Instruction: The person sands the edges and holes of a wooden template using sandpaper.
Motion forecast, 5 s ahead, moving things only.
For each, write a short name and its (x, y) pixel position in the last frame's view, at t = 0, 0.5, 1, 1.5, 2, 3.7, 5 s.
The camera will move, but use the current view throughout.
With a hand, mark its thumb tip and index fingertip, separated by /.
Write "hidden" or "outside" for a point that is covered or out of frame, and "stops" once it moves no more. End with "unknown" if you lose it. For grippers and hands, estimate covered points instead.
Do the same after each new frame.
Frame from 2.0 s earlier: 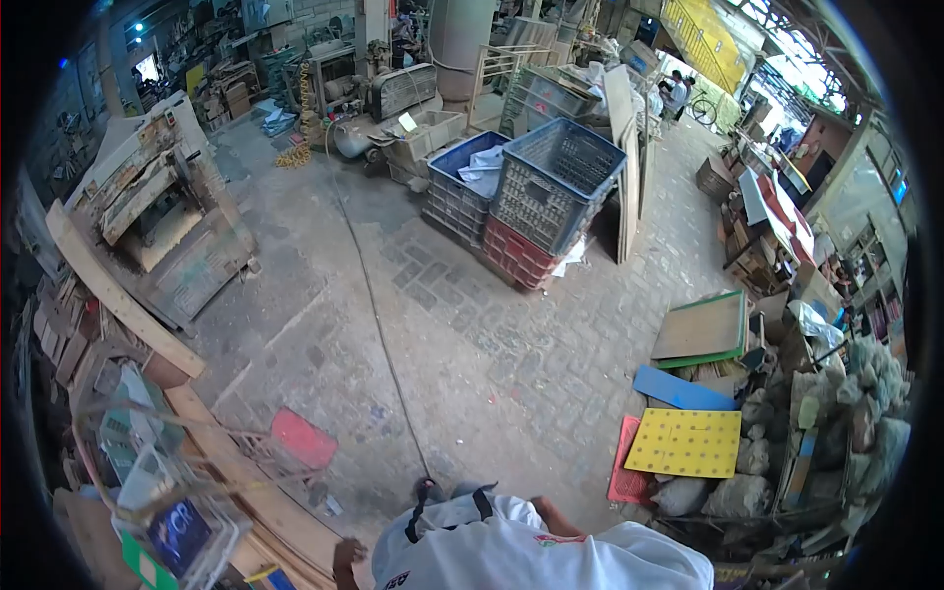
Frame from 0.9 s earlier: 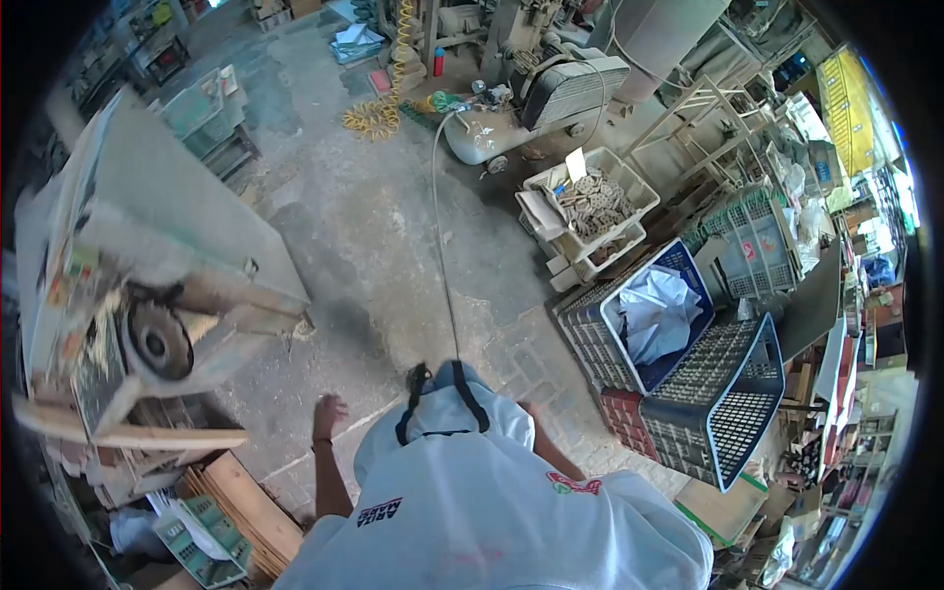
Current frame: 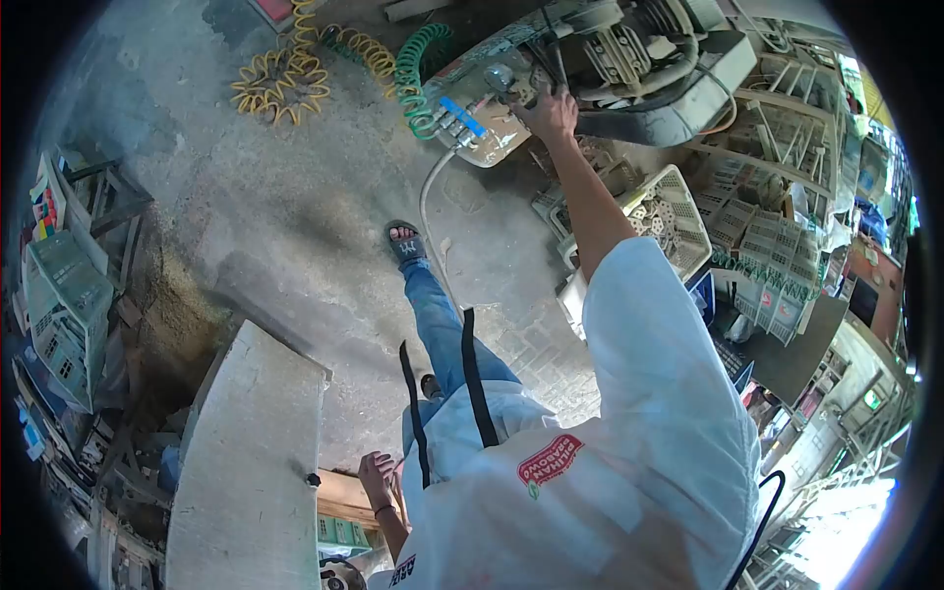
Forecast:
left hand: (369, 454)/(379, 451) (378, 457)/(387, 453) (408, 493)/(412, 484) (522, 509)/(520, 504) (546, 475)/(548, 472) (561, 539)/(561, 539) (540, 564)/(540, 563)
right hand: (516, 109)/(547, 84) (508, 115)/(533, 93) (392, 372)/(394, 365) (394, 461)/(397, 459) (425, 500)/(424, 497) (507, 544)/(507, 542) (518, 554)/(518, 552)

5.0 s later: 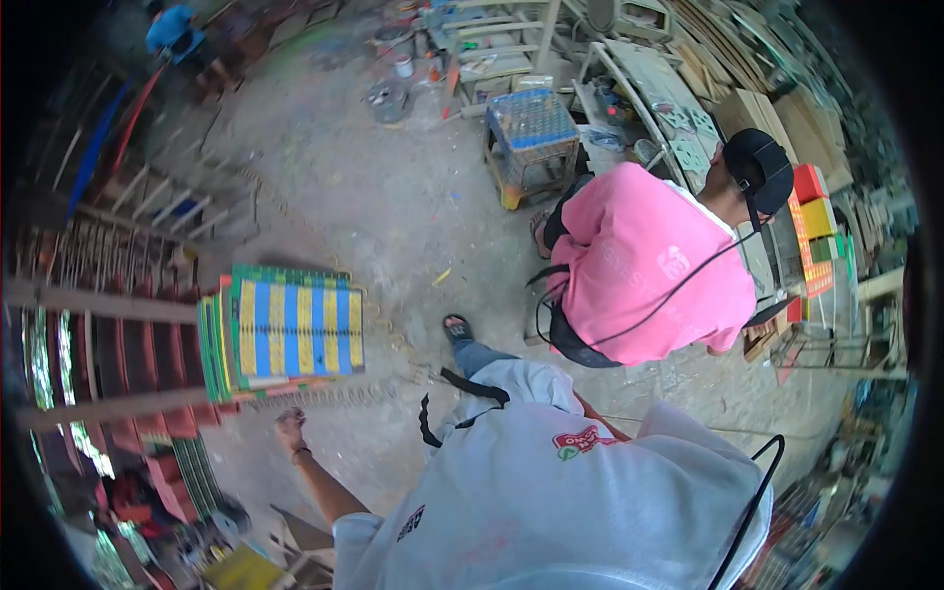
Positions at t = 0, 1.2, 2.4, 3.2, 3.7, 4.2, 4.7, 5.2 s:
left hand: (295, 408)/(298, 409) (387, 65)/(386, 69) (429, 73)/(426, 76) (429, 88)/(428, 87) (431, 94)/(426, 97) (508, 65)/(503, 68) (534, 72)/(530, 74) (571, 110)/(563, 110)
right hand: (621, 406)/(619, 408) outside outside outside (482, 189)/(478, 201) (552, 154)/(548, 154) (533, 105)/(533, 107) (631, 16)/(634, 16)

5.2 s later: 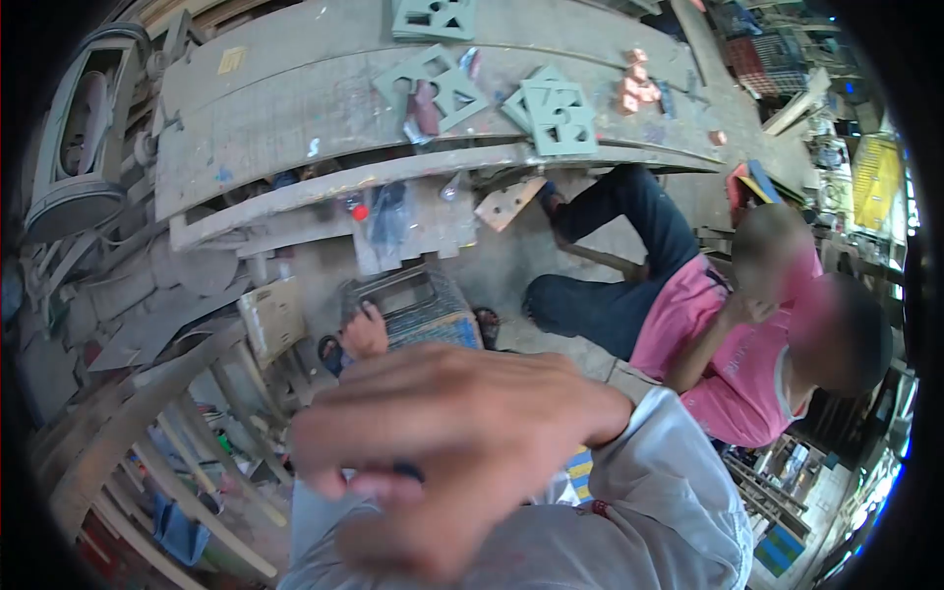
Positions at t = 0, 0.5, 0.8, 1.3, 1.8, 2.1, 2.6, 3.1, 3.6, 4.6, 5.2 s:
pale green wooden template with shape holes: (429, 91) (429, 91) (429, 91) (429, 91) (422, 94) (422, 93) (391, 304) (353, 343) (342, 378) (371, 353) (368, 341)
reddish-brown piece of sandpaper: (425, 108) (425, 108) (425, 108) (425, 108) (449, 92) (448, 90) (438, 300) (399, 322) (425, 345) (396, 325) (393, 325)
left hand: (372, 310)/(369, 321) (371, 306)/(363, 310) (375, 303)/(368, 310) (372, 304)/(365, 309) (381, 302)/(373, 300) (386, 306)/(381, 307) (324, 323)/(364, 294) (315, 395)/(358, 343) (304, 430)/(322, 371) (361, 386)/(360, 329) (339, 360)/(361, 321)
right hand: (376, 521)/(376, 511) outside (519, 385)/(518, 397) (422, 125)/(441, 89) (467, 110)/(475, 96) (458, 109)/(466, 96) (441, 317)/(437, 305) (404, 353)/(400, 342) (428, 371)/(412, 348) (394, 350)/(383, 335) (411, 343)/(387, 337)

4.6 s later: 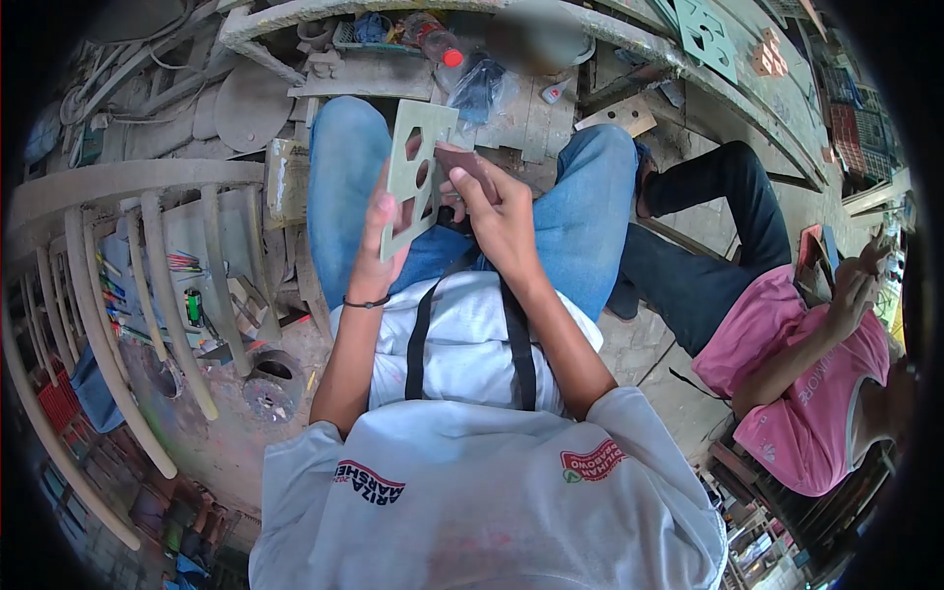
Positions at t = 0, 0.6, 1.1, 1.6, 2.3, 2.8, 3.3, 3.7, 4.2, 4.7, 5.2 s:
pale green wooden template with shape holes: (417, 174) (432, 170) (447, 200) (439, 193) (454, 189) (442, 177) (424, 174) (423, 175) (467, 184) (501, 202) (490, 236)
reddish-brown piece of sandpaper: (463, 167) (462, 174) (502, 186) (491, 208) (493, 179) (521, 173) (434, 205) (437, 187) (492, 188) (521, 212) (528, 226)
left hand: (386, 191)/(414, 139) (365, 166)/(417, 141) (391, 140)/(481, 175) (388, 161)/(449, 157) (431, 199)/(451, 162) (398, 158)/(445, 145) (367, 156)/(414, 137) (367, 155)/(420, 137) (457, 221)/(445, 145) (472, 234)/(476, 152) (426, 156)/(505, 188)
right hand: (454, 180)/(445, 157) (475, 197)/(448, 170) (521, 212)/(497, 190) (491, 230)/(476, 193) (482, 183)/(474, 178) (496, 185)/(492, 156) (444, 229)/(426, 195) (454, 214)/(434, 183) (485, 190)/(471, 185) (496, 217)/(480, 205) (545, 250)/(516, 230)

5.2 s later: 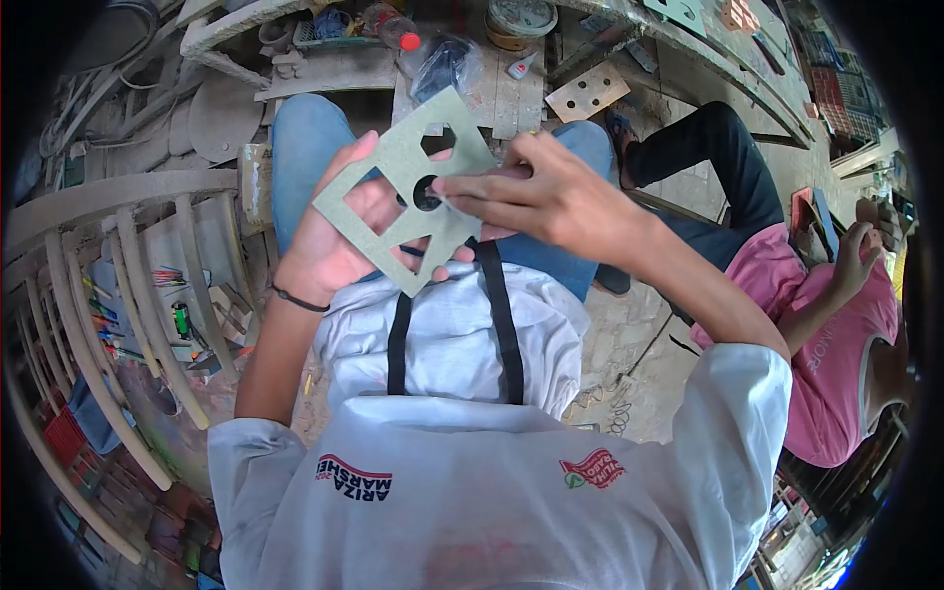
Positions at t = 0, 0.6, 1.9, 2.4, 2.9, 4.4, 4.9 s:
pale green wooden template with shape holes: (413, 192) (380, 133) (383, 142) (375, 156) (351, 144) (378, 133) (385, 134)
reddish-brown piece of sandpaper: (479, 189) (465, 195) (446, 232) (439, 235) (480, 212) (425, 247) (419, 226)
left hand: (365, 130)/(457, 155) (322, 134)/(391, 93) (326, 102)/(405, 100) (314, 112)/(402, 111) (255, 158)/(381, 90) (333, 109)/(408, 98) (326, 128)/(397, 96)
right hand: (506, 216)/(470, 196) (448, 210)/(438, 198) (454, 256)/(426, 220) (445, 260)/(419, 238) (478, 222)/(484, 182) (417, 255)/(374, 213) (417, 243)/(383, 207)

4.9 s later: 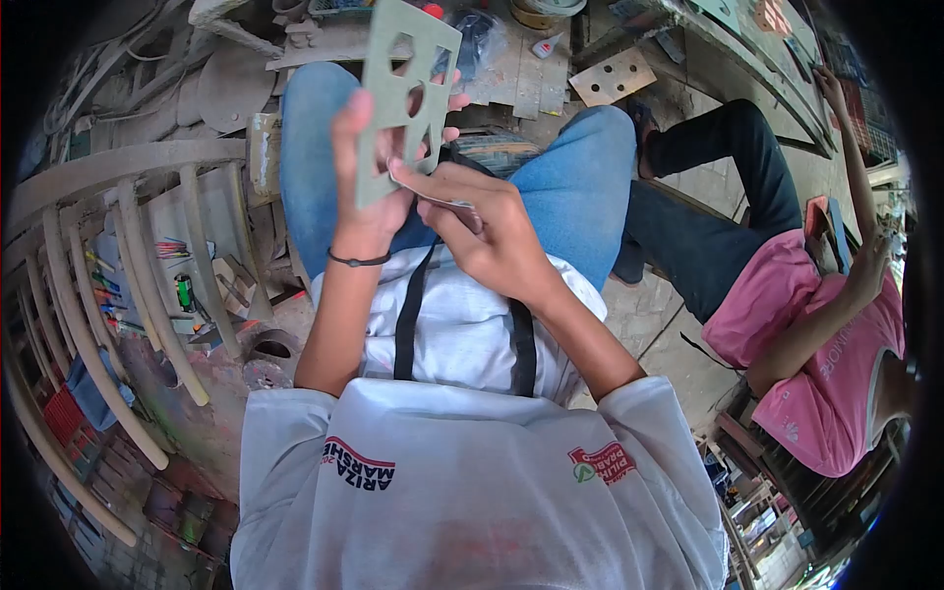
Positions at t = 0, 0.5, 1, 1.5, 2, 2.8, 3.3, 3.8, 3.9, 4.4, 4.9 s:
pale green wooden template with shape holes: (407, 99) (377, 100) (385, 113) (358, 99) (398, 184) (390, 170) (432, 127) (382, 172) (369, 167) (383, 161) (372, 158)
reddish-brown piece of sandpaper: (440, 199) (435, 211) (426, 201) (434, 263) (425, 217) (440, 239) (515, 161) (516, 125) (517, 133) (443, 155) (425, 189)
left hand: (343, 87)/(422, 61) (347, 135)/(390, 46) (357, 107)/(398, 72) (284, 62)/(395, 55) (346, 116)/(435, 138) (339, 106)/(440, 124) (362, 131)/(393, 134) (338, 144)/(381, 98) (345, 152)/(365, 102) (370, 188)/(378, 126) (361, 183)/(366, 117)
right hand: (436, 218)/(401, 176) (422, 224)/(412, 230) (406, 212)/(399, 226) (450, 278)/(404, 243) (457, 229)/(407, 202) (481, 255)/(415, 219) (469, 176)/(467, 114) (481, 136)/(490, 95) (485, 146)/(489, 107) (414, 167)/(413, 188) (422, 197)/(404, 161)

